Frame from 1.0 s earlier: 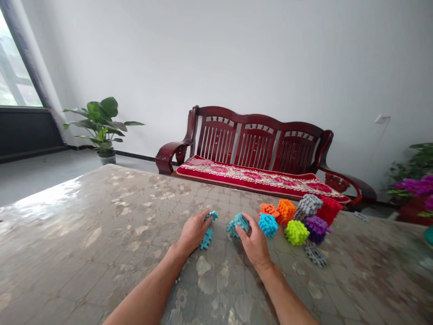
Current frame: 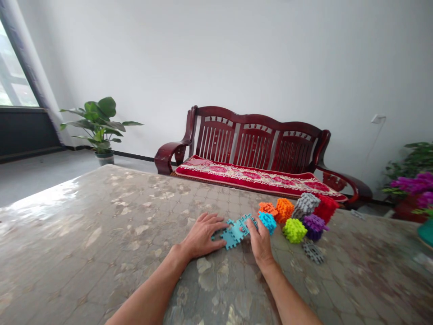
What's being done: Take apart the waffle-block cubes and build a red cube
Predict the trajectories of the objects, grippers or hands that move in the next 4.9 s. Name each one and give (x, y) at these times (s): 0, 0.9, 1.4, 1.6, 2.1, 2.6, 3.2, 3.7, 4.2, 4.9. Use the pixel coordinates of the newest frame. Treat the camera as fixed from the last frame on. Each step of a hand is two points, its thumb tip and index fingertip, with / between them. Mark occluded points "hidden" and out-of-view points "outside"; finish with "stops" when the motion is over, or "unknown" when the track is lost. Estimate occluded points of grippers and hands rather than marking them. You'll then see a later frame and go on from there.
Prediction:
teal waffle-block pieces: (237, 231) (225, 246) stops
teal waffle-block pieces: (215, 236) (207, 236) stops
bright blue waffle-block cube: (267, 223) (264, 221) (263, 221) (262, 222) (262, 222) (252, 222) (233, 228) (225, 231) (226, 225) (240, 232)
left hand: (223, 244)/(230, 228) (214, 225)/(219, 220) (211, 221)/(217, 219) (210, 220)/(216, 218) (209, 221)/(215, 220) (209, 221)/(215, 220) (215, 222)/(218, 217) (230, 245)/(230, 218) (217, 223)/(220, 216) (198, 214)/(198, 203)
right hand: (248, 219)/(244, 219) (259, 223)/(266, 211) (263, 226)/(263, 213) (263, 227)/(262, 213) (261, 227)/(261, 213) (251, 226)/(251, 213) (237, 235)/(230, 219) (234, 237)/(229, 213) (238, 230)/(232, 222) (251, 223)/(245, 213)

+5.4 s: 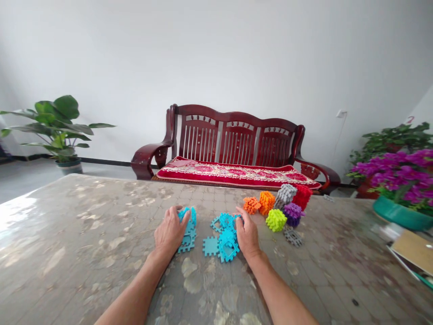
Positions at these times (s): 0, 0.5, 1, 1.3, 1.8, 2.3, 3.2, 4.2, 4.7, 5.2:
lime green waffle-block cube: (276, 220) (276, 220) (276, 220) (275, 215) (270, 216) (245, 214) (211, 223) (207, 238) stops
left hand: (187, 210)/(181, 209) (183, 210)/(183, 210) (188, 215)/(189, 212) (189, 213)/(190, 212) (189, 212)/(191, 211) (188, 213)/(191, 211) (203, 227)/(206, 219) (192, 213)/(191, 212) stops
right hand: (240, 218)/(236, 207) (239, 220)/(233, 213) (257, 211)/(261, 198) (271, 217)/(280, 206) (268, 219)/(274, 207) (247, 220)/(246, 203) (222, 225)/(219, 218) (235, 217)/(233, 209) (235, 220)/(231, 210) (236, 221)/(229, 211)

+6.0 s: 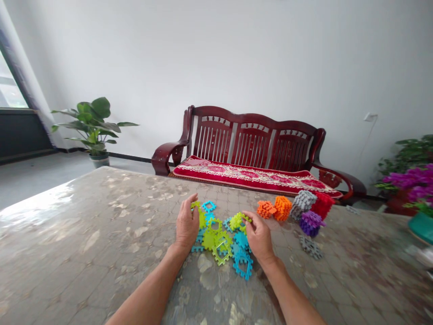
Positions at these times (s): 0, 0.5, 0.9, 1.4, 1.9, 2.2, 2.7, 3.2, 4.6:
red-orange waffle-block cube: (266, 209) (266, 209) (266, 209) (266, 209) (262, 208) (260, 206) (260, 206) (260, 207) (229, 221)
left hand: (195, 207)/(197, 196) (194, 209)/(196, 195) (195, 212)/(201, 206) (195, 212)/(200, 207) (195, 212)/(201, 207) (195, 212)/(201, 207) (196, 213)/(202, 208) (195, 213)/(202, 209) (228, 233)/(226, 210)
right hand: (247, 222)/(242, 213) (250, 222)/(244, 214) (282, 220)/(284, 207) (270, 216)/(267, 201) (265, 211)/(267, 200) (258, 209)/(262, 198) (257, 209)/(260, 198) (260, 210)/(258, 203) (228, 219)/(229, 211)

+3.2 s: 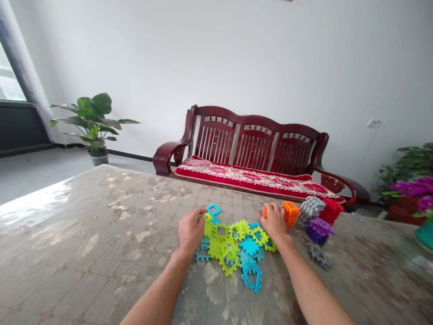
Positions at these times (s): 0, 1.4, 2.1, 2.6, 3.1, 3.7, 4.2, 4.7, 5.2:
red-orange waffle-block cube: (267, 212) (238, 228) (228, 239) (229, 242) (228, 243) (229, 244) (228, 251) stops
left hand: (200, 217)/(207, 212) (235, 240)/(233, 215) (213, 216)/(209, 222) (203, 215)/(203, 213) (203, 215)/(203, 207) (212, 216)/(216, 213) (212, 216)/(216, 219) (205, 213)/(206, 215) (205, 212)/(206, 215)
right hand: (265, 215)/(263, 207) (237, 226)/(237, 216) (240, 220)/(236, 218) (245, 230)/(240, 214) (247, 227)/(240, 213) (238, 222)/(233, 216) (238, 227)/(231, 211) (282, 217)/(296, 203) (281, 220)/(293, 206)

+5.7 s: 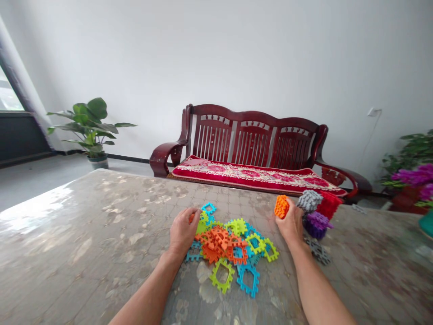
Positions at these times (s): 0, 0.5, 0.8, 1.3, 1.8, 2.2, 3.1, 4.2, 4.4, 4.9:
orange waffle-block cube: (282, 207) (258, 207) (219, 224) (216, 231) (216, 222) (216, 223) (211, 227) (214, 227) stops
left hand: (199, 212)/(200, 214) (200, 212)/(201, 215) (206, 216)/(209, 207) (217, 228)/(218, 220) (187, 207)/(188, 209) (180, 206)/(180, 211) (167, 202)/(168, 201) (187, 207)/(187, 196) (193, 210)/(196, 202) (197, 217)/(197, 209)
right hand: (278, 213)/(286, 199) (258, 217)/(261, 197) (240, 235)/(222, 211) (232, 239)/(220, 221) (236, 223)/(233, 212) (235, 226)/(232, 209) (229, 231)/(223, 225) (244, 222)/(239, 214) (239, 222)/(237, 213) (283, 206)/(288, 196)

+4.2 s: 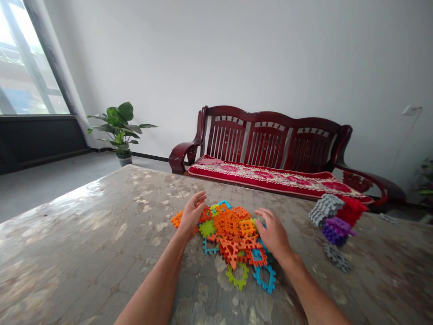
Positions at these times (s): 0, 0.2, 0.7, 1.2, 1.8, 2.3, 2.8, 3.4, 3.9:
purple waffle-block cube: (337, 231) (337, 231) (337, 231) (337, 231) (337, 228) (339, 229) (339, 228) (326, 221) (242, 221)
left hand: (206, 202)/(206, 192) (211, 206)/(213, 198) (214, 213)/(214, 205) (212, 209)/(214, 206) (210, 211)/(214, 209) (210, 212)/(214, 209) (210, 212)/(213, 209) (213, 209)/(215, 205) (238, 230)/(234, 199)
right hand: (259, 221)/(254, 213) (255, 220)/(252, 212) (300, 208)/(306, 197) (332, 231)/(361, 221) (328, 232)/(344, 221) (329, 233)/(348, 223) (331, 234)/(348, 221) (318, 227)/(332, 211) (257, 233)/(244, 207)

